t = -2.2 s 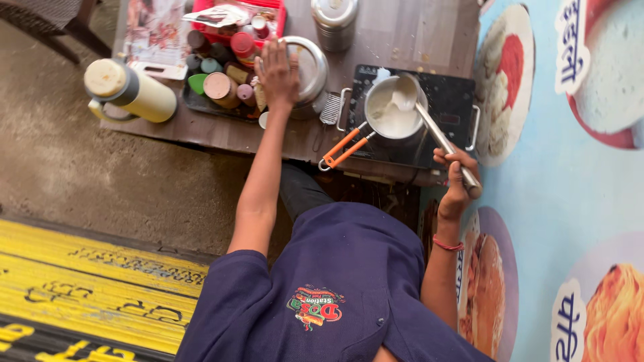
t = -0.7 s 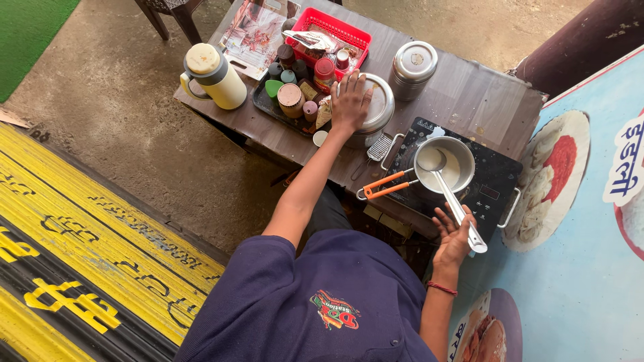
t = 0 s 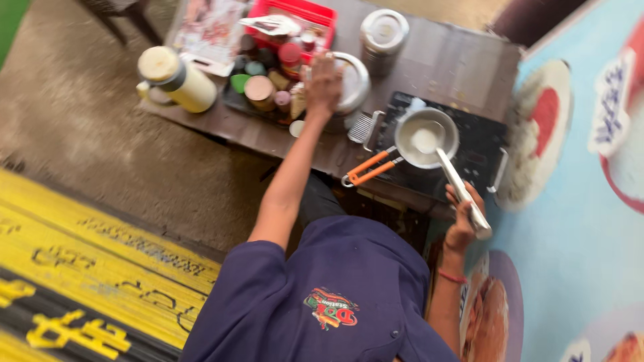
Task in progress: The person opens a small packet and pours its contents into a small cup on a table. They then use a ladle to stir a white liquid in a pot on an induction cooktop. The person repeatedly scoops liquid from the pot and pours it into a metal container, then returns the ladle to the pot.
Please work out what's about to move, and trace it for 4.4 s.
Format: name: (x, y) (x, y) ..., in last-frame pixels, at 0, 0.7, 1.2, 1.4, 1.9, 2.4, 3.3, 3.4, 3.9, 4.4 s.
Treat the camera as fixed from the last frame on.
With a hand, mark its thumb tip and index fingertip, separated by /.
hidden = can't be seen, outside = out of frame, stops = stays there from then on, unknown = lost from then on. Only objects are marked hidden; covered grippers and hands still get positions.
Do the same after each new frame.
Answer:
long steel ladle: (452, 179) (441, 167) (460, 168) (470, 162) (461, 162) (457, 164) (454, 172) (458, 171) (454, 164) (444, 169)
right hand: (472, 199)/(468, 184) (464, 182)/(458, 171) (486, 193)/(479, 180) (492, 194)/(484, 182) (468, 183)/(462, 174) (473, 180)/(466, 174) (480, 191)/(472, 188) (482, 195)/(475, 192) (462, 181)/(455, 178) (480, 185)/(464, 182)

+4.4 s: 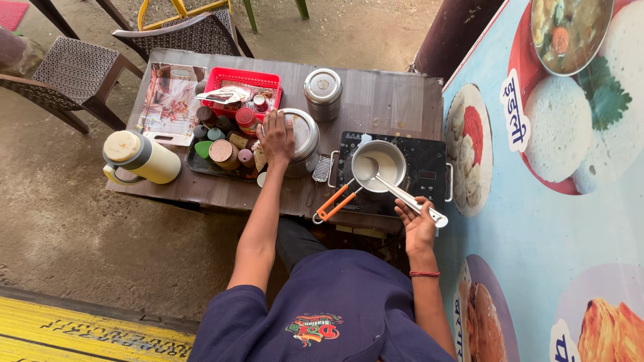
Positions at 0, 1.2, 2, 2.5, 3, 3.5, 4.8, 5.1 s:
right hand: (430, 201)/(417, 200) (410, 205)/(403, 203) (404, 208)/(412, 198) (402, 207)/(405, 199) (406, 208)/(404, 200) (401, 209)/(411, 200) (397, 210)/(421, 197) (399, 206)/(406, 199)

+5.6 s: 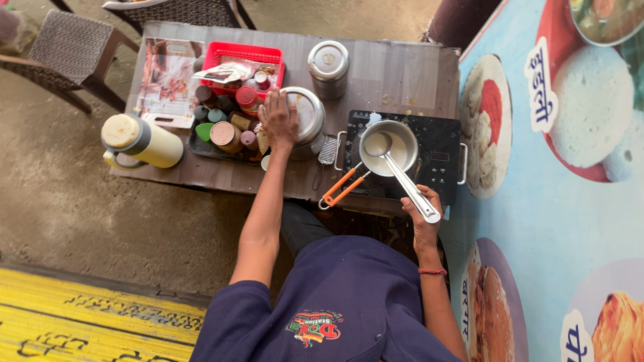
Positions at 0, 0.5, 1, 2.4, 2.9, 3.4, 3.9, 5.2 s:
long steel ladle: (401, 177) (400, 175) (400, 171) (396, 172) (401, 175) (398, 174) (413, 179) (389, 183)
right hand: (404, 199)/(417, 187) (406, 196)/(413, 188) (406, 194)/(411, 186) (396, 192)/(399, 182) (402, 193)/(404, 184) (401, 196)/(401, 186) (415, 198)/(415, 188) (373, 214)/(373, 203)

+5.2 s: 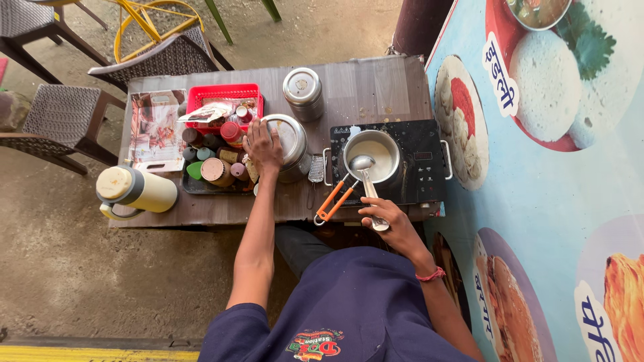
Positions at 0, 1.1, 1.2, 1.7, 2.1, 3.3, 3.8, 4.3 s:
long steel ladle: (369, 189) (369, 179) (371, 175) (387, 181) (376, 192) stops
right hand: (362, 222)/(361, 211) (368, 207)/(362, 198) (369, 205)/(364, 195) (376, 204)/(376, 198) (364, 230)/(361, 211) outside outside outside/(382, 360)

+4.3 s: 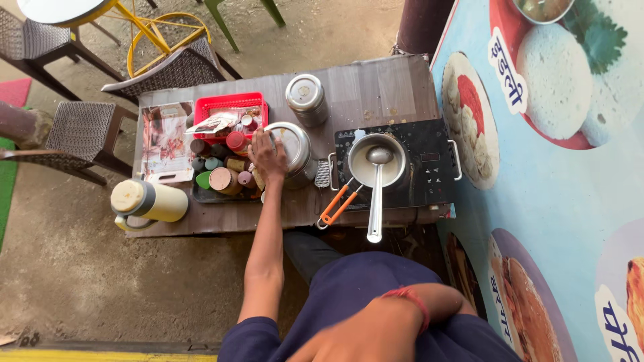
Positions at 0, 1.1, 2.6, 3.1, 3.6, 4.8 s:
long steel ladle: (376, 194) (376, 194) (372, 200) (364, 208) (367, 191) (374, 191)
right hand: outside (392, 192)/(390, 180) (360, 225)/(361, 222) (363, 231)/(367, 234) (351, 217)/(365, 219) (350, 213)/(368, 218)

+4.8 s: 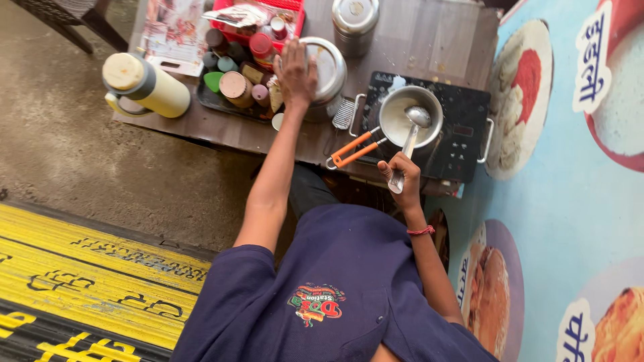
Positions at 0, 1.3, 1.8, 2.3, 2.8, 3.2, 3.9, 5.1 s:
long steel ladle: (410, 145) (400, 151) (416, 154) (424, 154) (424, 141) (412, 151) (419, 138) (407, 140)
right hand: (378, 162)/(395, 173) (386, 165)/(394, 180) (410, 159)/(411, 179) (420, 158)/(416, 176) (426, 154)/(417, 166) (413, 164)/(415, 181) (404, 154)/(404, 168) (391, 155)/(395, 153)

